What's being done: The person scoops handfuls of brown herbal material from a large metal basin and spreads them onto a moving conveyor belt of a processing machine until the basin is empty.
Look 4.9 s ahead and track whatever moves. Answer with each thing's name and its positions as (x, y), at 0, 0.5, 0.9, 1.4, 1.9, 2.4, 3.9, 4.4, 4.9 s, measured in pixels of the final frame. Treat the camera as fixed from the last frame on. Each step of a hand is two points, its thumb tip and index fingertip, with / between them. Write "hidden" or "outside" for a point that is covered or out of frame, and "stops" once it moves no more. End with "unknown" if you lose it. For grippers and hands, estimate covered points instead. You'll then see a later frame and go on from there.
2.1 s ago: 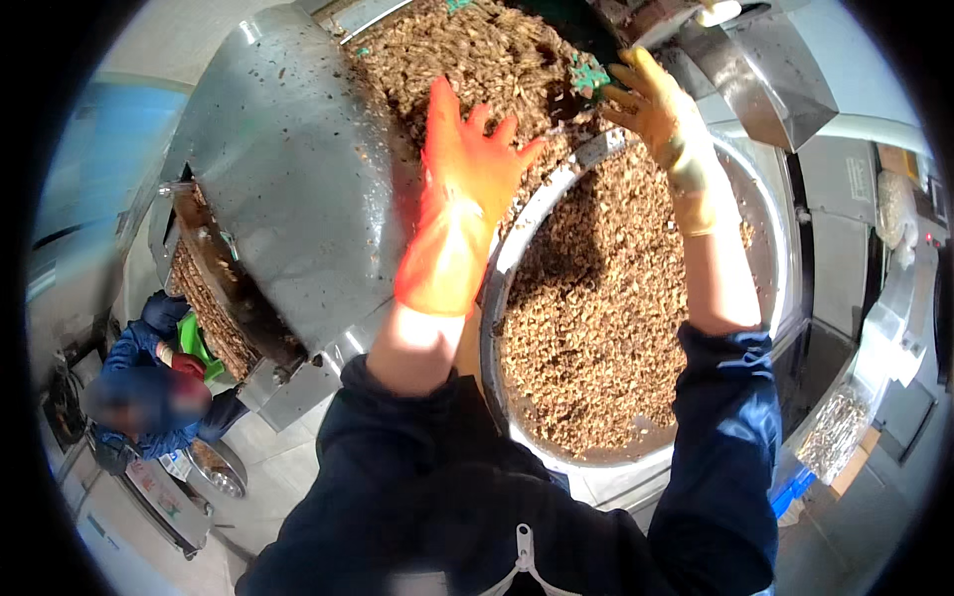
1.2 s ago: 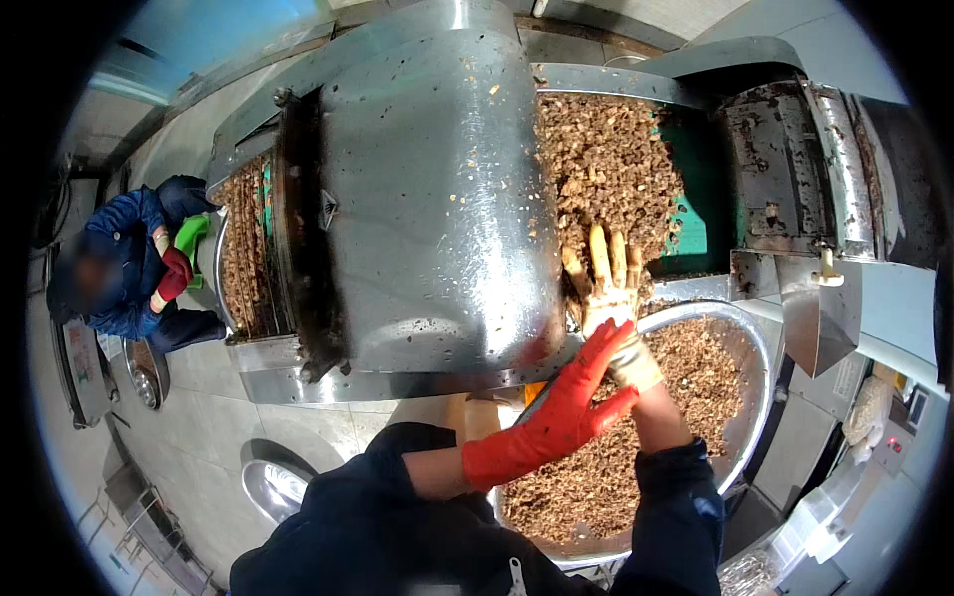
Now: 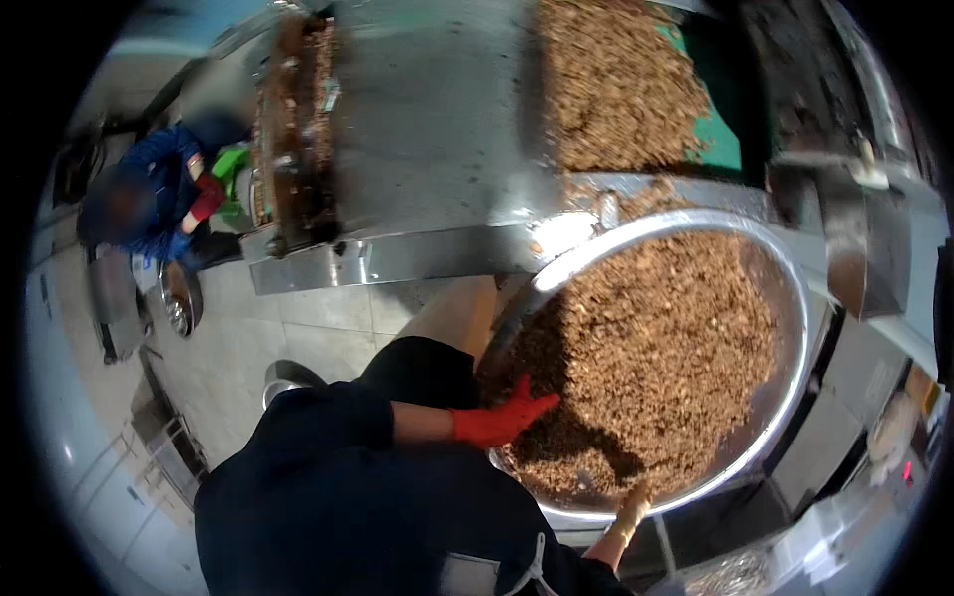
handful of brown herbal pieces: hidden (595, 389) (630, 322) (718, 166) (618, 96) (618, 96) hidden hidden hidden
handful of brown herbal pieces: hidden hidden hidden hidden hidden (610, 360) (599, 75) stops
handful of brown herbal pieces: hidden hidden hidden hidden hidden hidden hidden (607, 434) (614, 329)
left hand: (558, 399)/(526, 373) (543, 334)/(551, 344) (587, 294)/(609, 287) (630, 163)/(656, 136) (557, 354)/(553, 338) (540, 294)/(549, 304) (505, 397)/(495, 403) (531, 373)/(555, 380) (556, 304)/(589, 314)
right hand: (654, 482)/(648, 476) (631, 402)/(615, 385) (651, 346)/(635, 329) (769, 215)/(752, 176) (708, 439)/(702, 427) (681, 363)/(672, 354) (688, 485)/(682, 478) (667, 453)/(653, 446) (655, 393)/(641, 377)

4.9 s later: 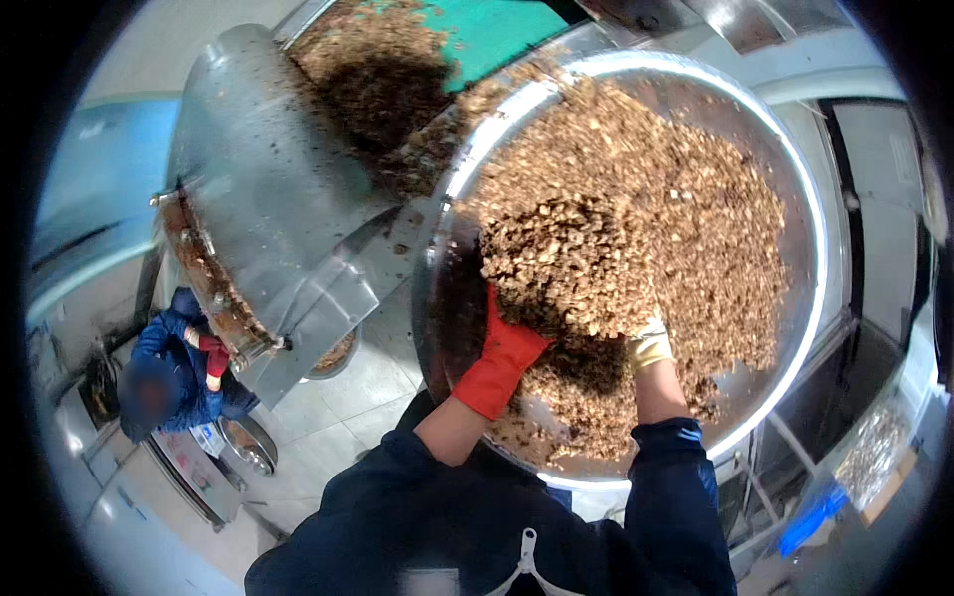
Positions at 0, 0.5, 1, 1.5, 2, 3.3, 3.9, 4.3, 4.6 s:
handful of brown herbal pieces: (566, 268) (461, 122) (323, 56) (370, 56) (366, 83) (366, 83) hidden hidden hidden
handful of brown herbal pieces: hidden hidden hidden hidden hidden (556, 266) (475, 53) (406, 68) (406, 68)
left hand: (488, 282)/(535, 270) (391, 125)/(443, 81) (328, 140)/(364, 114) (361, 203)/(385, 159) (457, 268)/(472, 244) (468, 261)/(506, 245) (335, 66)/(372, 73) (494, 334)/(504, 349) (503, 343)/(511, 361)
right hand: (669, 304)/(648, 295) (654, 120)/(612, 122) (508, 68)/(542, 45) (435, 114)/(411, 95) (509, 114)/(530, 66) (656, 264)/(624, 259) (638, 25)/(570, 32) (729, 386)/(714, 383) (674, 378)/(657, 370)

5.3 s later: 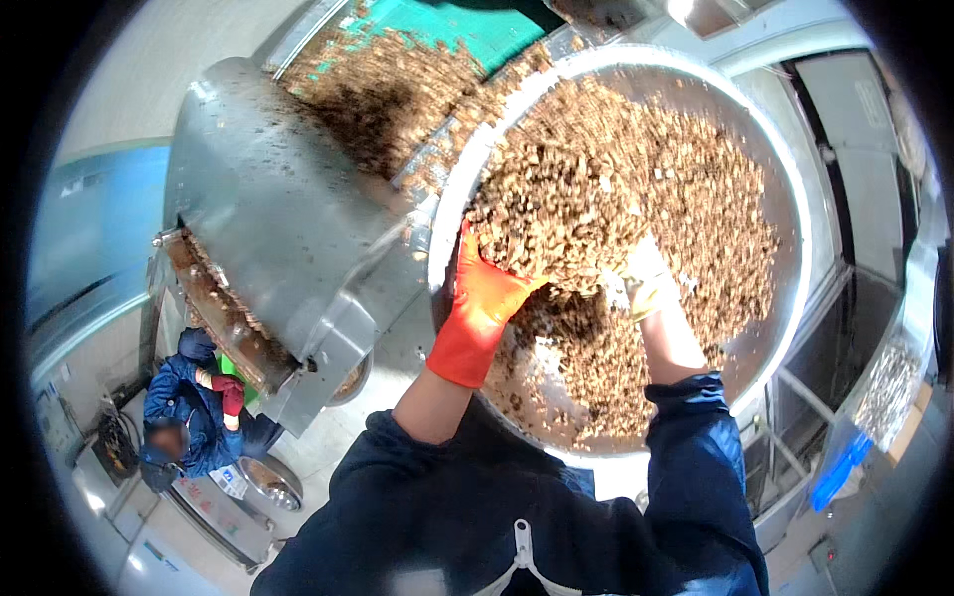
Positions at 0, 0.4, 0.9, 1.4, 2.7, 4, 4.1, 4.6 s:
handful of brown herbal pieces: (555, 221) (416, 48) (389, 58) (379, 78) (379, 78) hidden hidden hidden
handful of brown herbal pieces: hidden hidden hidden hidden (537, 128) (387, 94) stops
handful of brown herbal pieces: hidden hidden hidden hidden hidden (620, 267) (603, 267) (569, 202)
left hand: (471, 213)/(519, 195) (332, 71)/(359, 86) (480, 72)/(391, 57) (557, 100)/(569, 69) (455, 149)/(496, 123) (482, 242)/(509, 226) (482, 244)/(512, 229) (479, 202)/(513, 179)
right hand: (642, 198)/(621, 196) (534, 4)/(520, 22) (669, 346)/(653, 332) (666, 310)/(659, 297) (600, 103)/(570, 79) (726, 226)/(713, 226) (694, 227)/(683, 224) (613, 174)/(593, 173)

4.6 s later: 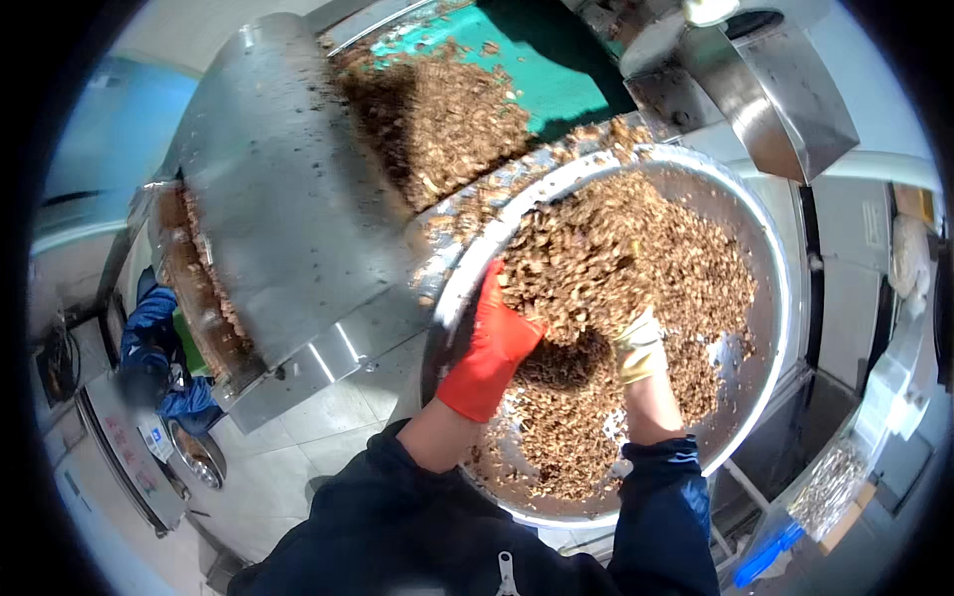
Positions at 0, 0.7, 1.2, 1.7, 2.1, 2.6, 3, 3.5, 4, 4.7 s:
handful of brown herbal pieces: (574, 271) (481, 113) (481, 113) (438, 119) (426, 132) (426, 132) (426, 132) hidden hidden hidden
handful of brown herbal pieces: hidden hidden hidden hidden hidden (578, 363) (546, 308) (521, 104) (446, 108) (446, 108)
left hand: (503, 258)/(540, 244) (438, 202)/(435, 168) (473, 295)/(454, 248) (475, 338)/(476, 292) (503, 396)/(510, 385) (492, 346)/(504, 353) (485, 297)/(520, 284) (396, 129)/(449, 126) (471, 328)/(479, 322) (501, 259)/(536, 236)
right hand: (631, 264)/(611, 256) (668, 158)/(679, 149) (489, 188)/(527, 145) (460, 118)/(488, 77) (704, 393)/(710, 381) (678, 371)/(676, 367) (609, 307)/(588, 292) (640, 72)/(600, 82) (722, 246)/(716, 231) (641, 221)/(628, 222)

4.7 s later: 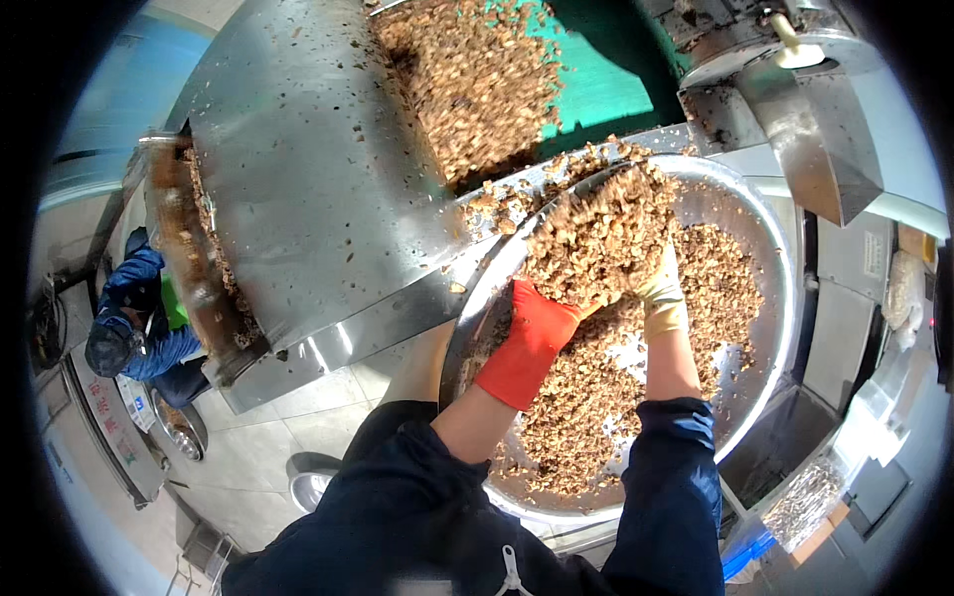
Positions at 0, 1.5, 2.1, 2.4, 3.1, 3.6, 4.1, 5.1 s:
handful of brown herbal pieces: (599, 238) (464, 75) (461, 90) (461, 90) (461, 90) (461, 90) hidden hidden
handful of brown herbal pieces: hidden hidden hidden hidden hidden (580, 288) (596, 248) (463, 85)
left hand: (530, 252)/(566, 232) (321, 163)/(386, 117) (345, 170)/(409, 132) (327, 192)/(388, 149) (492, 369)/(489, 373) (519, 263)/(554, 258) (539, 245)/(582, 236) (520, 406)/(516, 426)
right hand: (666, 228)/(650, 226) (520, 101)/(536, 65) (475, 252)/(469, 188) (478, 190)/(467, 151) (716, 409)/(712, 398) (657, 309)/(652, 301) (668, 282)/(658, 263) (683, 439)/(679, 426)

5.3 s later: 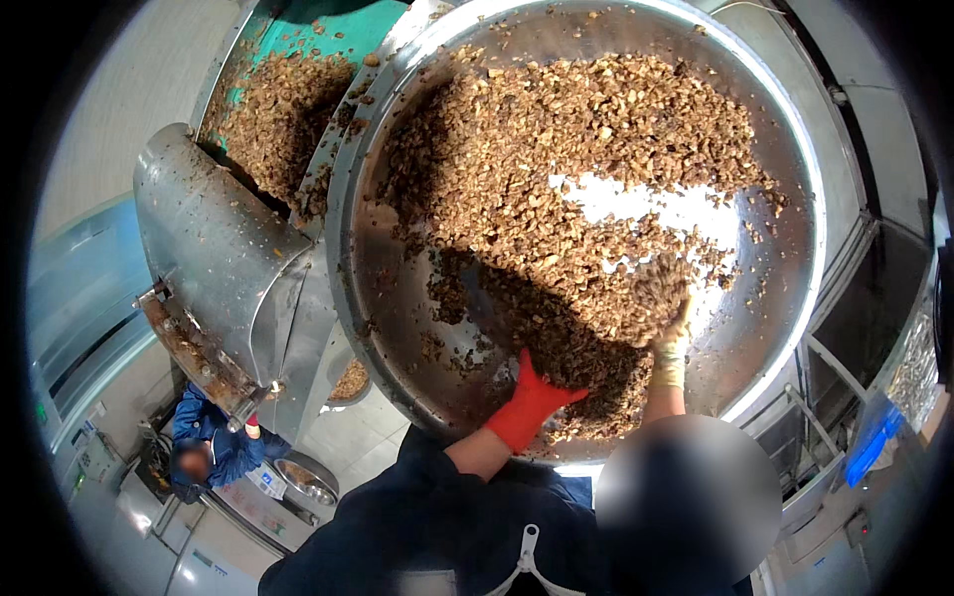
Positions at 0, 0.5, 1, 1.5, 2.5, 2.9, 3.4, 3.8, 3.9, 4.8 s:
handful of brown herbal pieces: (604, 328) (477, 188) (340, 121) (257, 130) (257, 130) (257, 130) (257, 130) (257, 130) (257, 130) hidden
pile of brown herbal pieces: (537, 171) (537, 171) (537, 171) (537, 171) (537, 171) (532, 154) (524, 174) (534, 179) (528, 174) (504, 197)
left hand: (524, 345)/(563, 347) (408, 233)/(454, 202) (269, 161)/(296, 109) (181, 220)/(226, 172) (299, 238)/(335, 204) (465, 354)/(469, 324) (446, 354)/(458, 329) (452, 354)/(463, 328) (447, 357)/(457, 330) (436, 354)/(441, 330)
right hand: (649, 304)/(675, 296) (538, 172)/(550, 169) (323, 50)/(364, 44) (302, 149)/(316, 117) (406, 153)/(423, 105) (664, 348)/(686, 339) (666, 295)/(690, 277) (530, 348)/(560, 349) (486, 324)/(514, 301) (644, 401)/(670, 386)

